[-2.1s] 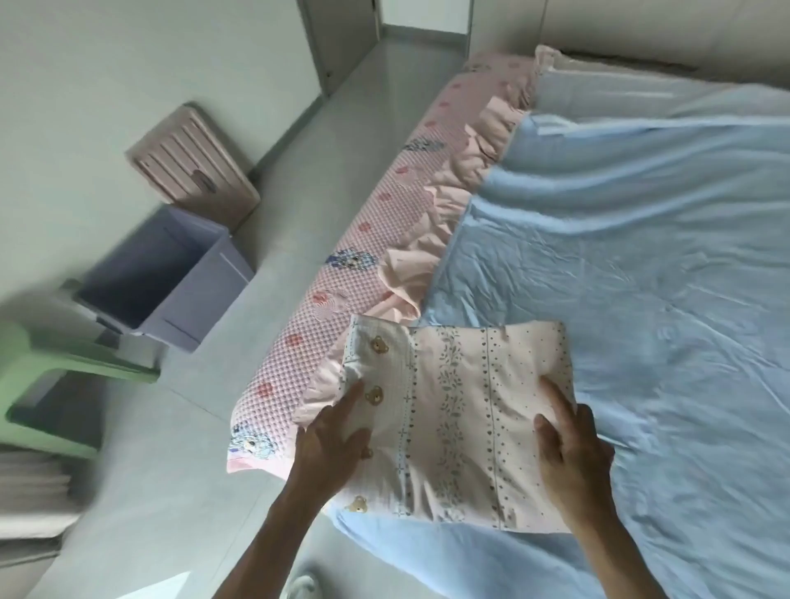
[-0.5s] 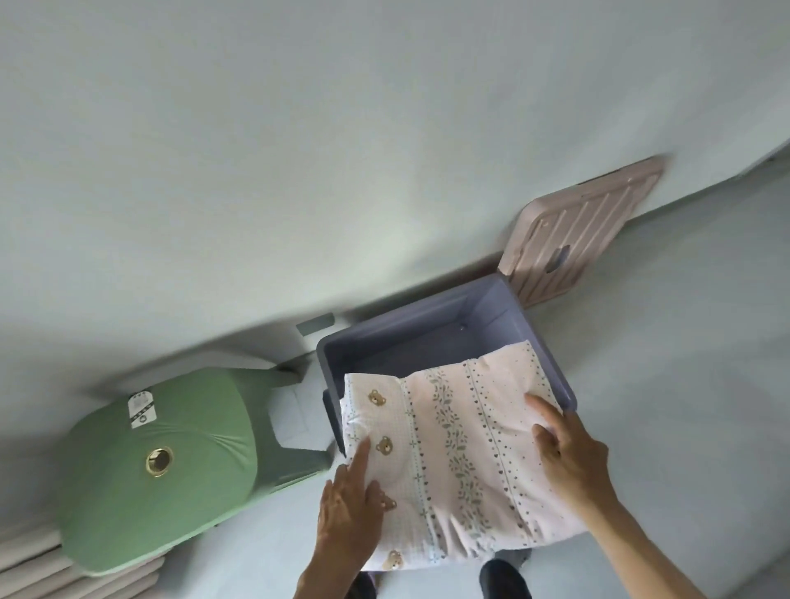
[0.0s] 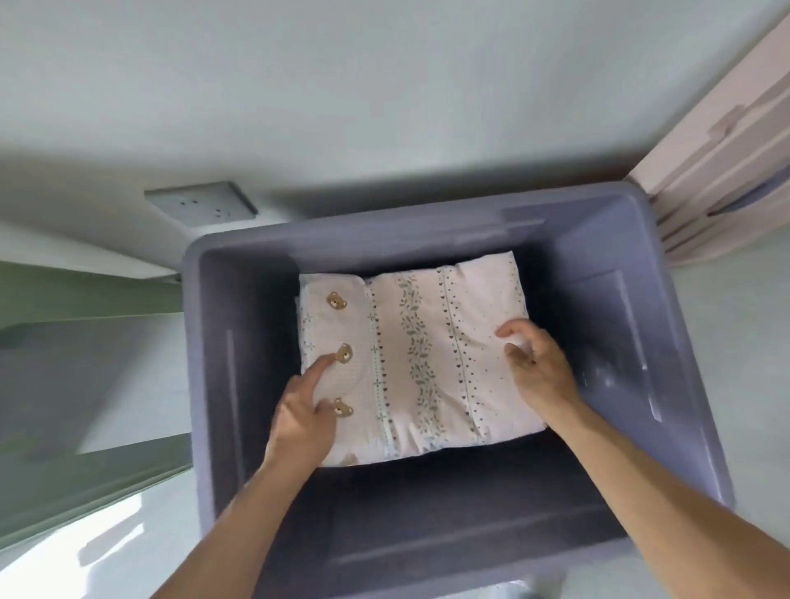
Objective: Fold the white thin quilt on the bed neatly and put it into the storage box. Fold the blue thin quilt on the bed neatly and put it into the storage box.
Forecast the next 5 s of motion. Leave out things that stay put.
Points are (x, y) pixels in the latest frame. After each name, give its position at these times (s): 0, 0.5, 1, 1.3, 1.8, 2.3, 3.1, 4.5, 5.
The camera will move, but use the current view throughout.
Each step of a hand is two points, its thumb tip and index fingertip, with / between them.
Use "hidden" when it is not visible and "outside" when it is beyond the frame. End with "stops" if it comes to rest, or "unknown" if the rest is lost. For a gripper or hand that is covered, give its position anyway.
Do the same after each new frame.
white patterned thin quilt: (417, 361) (469, 378) (469, 378) (469, 378) hidden hidden hidden hidden hidden
left hand: (322, 402)/(334, 354) (363, 400)/(339, 334) unknown
right hand: (511, 348)/(494, 337) (525, 377)/(536, 330) unknown

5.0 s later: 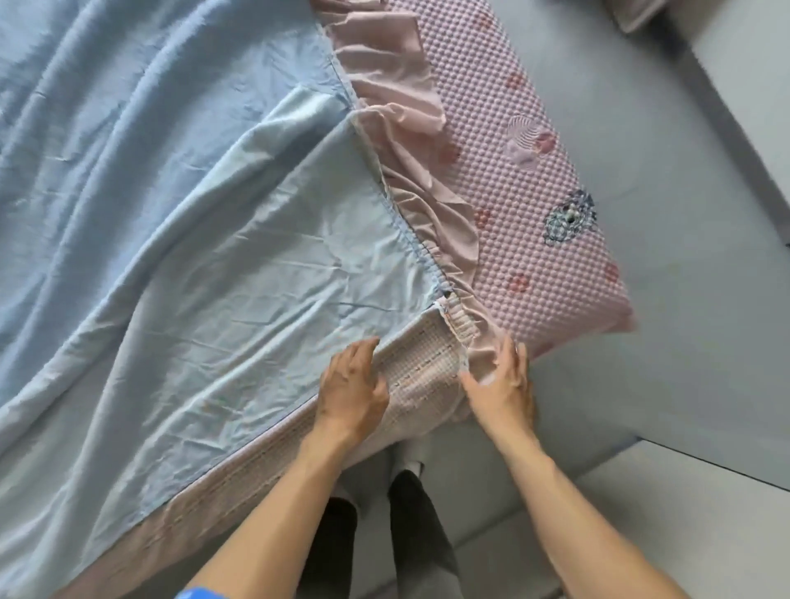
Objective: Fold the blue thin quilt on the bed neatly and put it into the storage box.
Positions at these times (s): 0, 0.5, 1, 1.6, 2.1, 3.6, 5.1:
blue thin quilt: (160, 210) (160, 210) (214, 260) (155, 217) (95, 252) (168, 257) outside
left hand: (375, 379)/(373, 342) (391, 400)/(390, 367) (391, 434)/(394, 409) (373, 418)/(376, 388) (215, 354)/(214, 321) (295, 374)/(288, 336) outside
right hand: (455, 369)/(503, 333) (482, 420)/(494, 428) (470, 393)/(494, 387) (449, 364)/(451, 341) (337, 373)/(335, 362) (406, 350)/(403, 331) outside

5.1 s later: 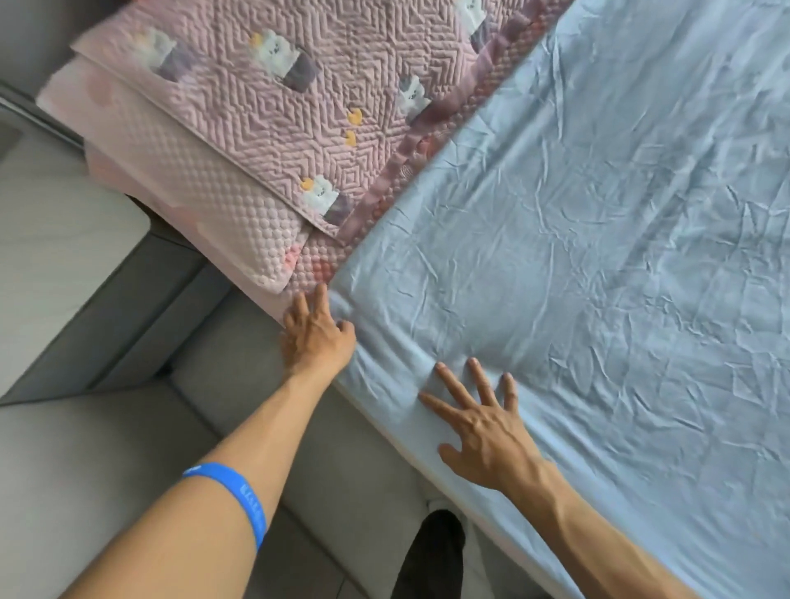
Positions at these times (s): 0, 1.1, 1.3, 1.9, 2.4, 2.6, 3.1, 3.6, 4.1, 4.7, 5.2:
blue thin quilt: (617, 272) outside outside outside outside outside outside outside outside outside outside
left hand: (340, 321)/(316, 287) outside outside outside outside outside outside outside outside unknown
right hand: (442, 441)/(421, 387) outside outside outside outside outside outside outside outside unknown

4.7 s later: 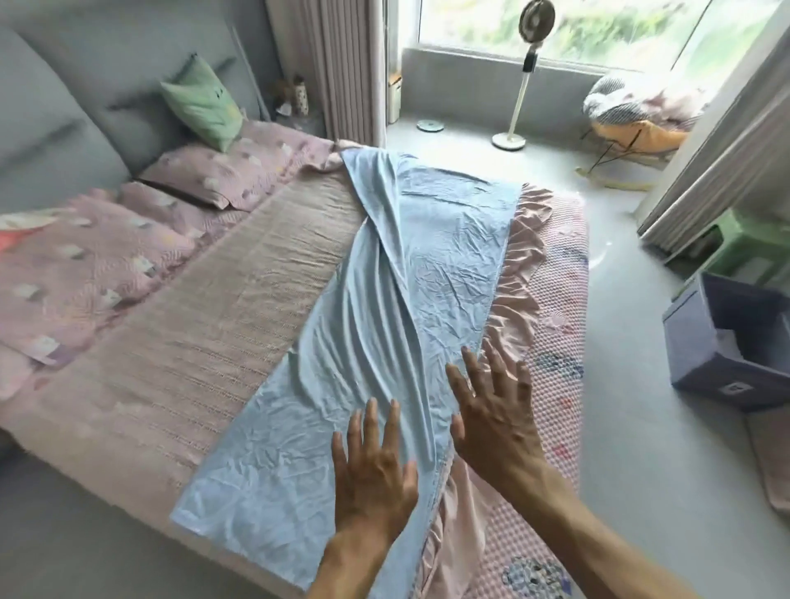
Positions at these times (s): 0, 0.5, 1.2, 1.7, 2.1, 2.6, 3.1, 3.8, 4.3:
left hand: (414, 479)/(396, 411) (674, 443)/(648, 358) outside (751, 227)/(736, 182) (707, 161)/(694, 126) (640, 113)/(623, 95) (586, 81)/(573, 64) (519, 77)/(507, 65) (468, 78)/(457, 70)
right hand: (467, 428)/(464, 369) (780, 433)/outside outside outside (742, 146)/(744, 124) (668, 94)/(660, 85) (615, 68)/(607, 58) (530, 56)/(515, 54) (461, 61)/(445, 60)

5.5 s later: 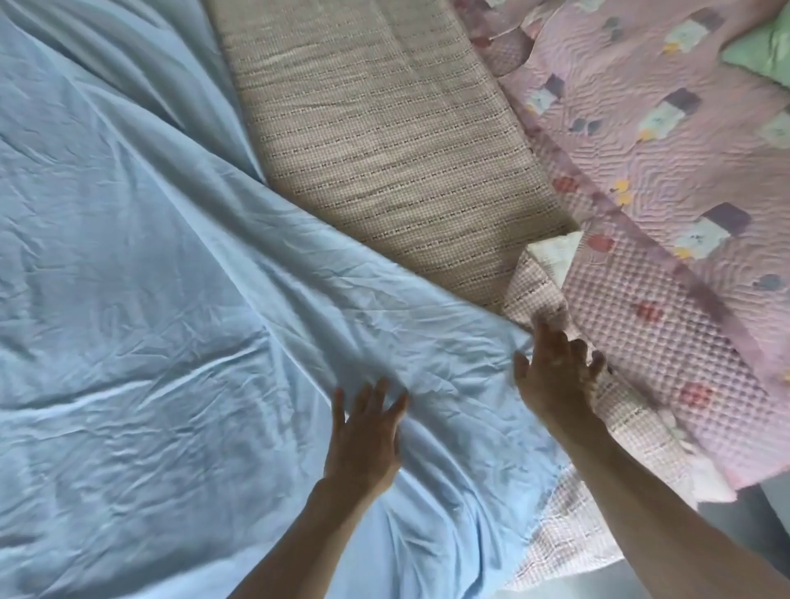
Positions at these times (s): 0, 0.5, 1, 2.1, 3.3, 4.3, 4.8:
blue thin quilt: (210, 333) (130, 336) (190, 332) (208, 316) (177, 357) (189, 349) (211, 348)
left hand: (388, 437)/(404, 400) (369, 445)/(314, 391) outside outside outside outside outside
right hand: (523, 361)/(545, 329) (392, 526)/(391, 514) outside outside (272, 588)/(301, 581) (287, 580)/(307, 583) (291, 582)/(323, 580)

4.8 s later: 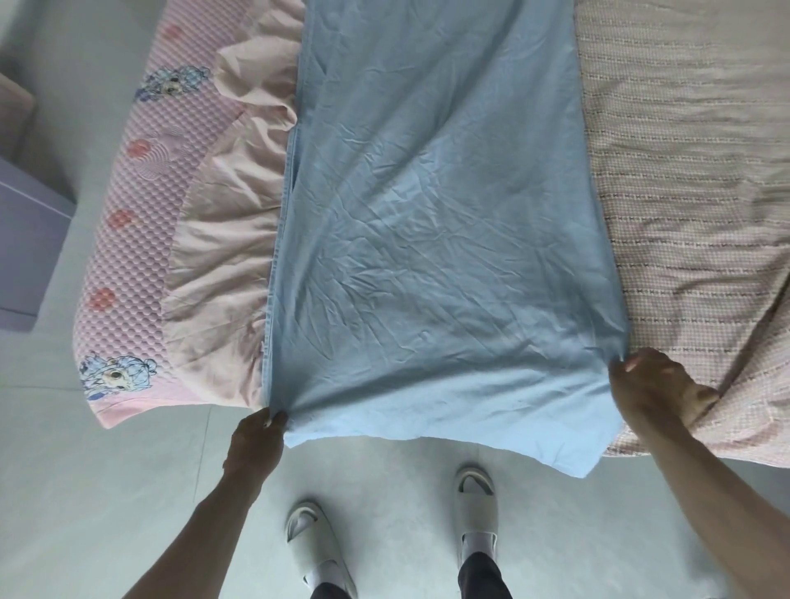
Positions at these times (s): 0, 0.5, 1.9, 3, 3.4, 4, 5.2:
blue thin quilt: (444, 210) (502, 115) (502, 115) (502, 115) (502, 115) (502, 115) (473, 23)
left hand: (286, 410)/(284, 420) (384, 362)/(379, 319) outside outside outside outside outside
right hand: (624, 362)/(644, 372) (474, 462)/(480, 422) outside outside outside outside outside

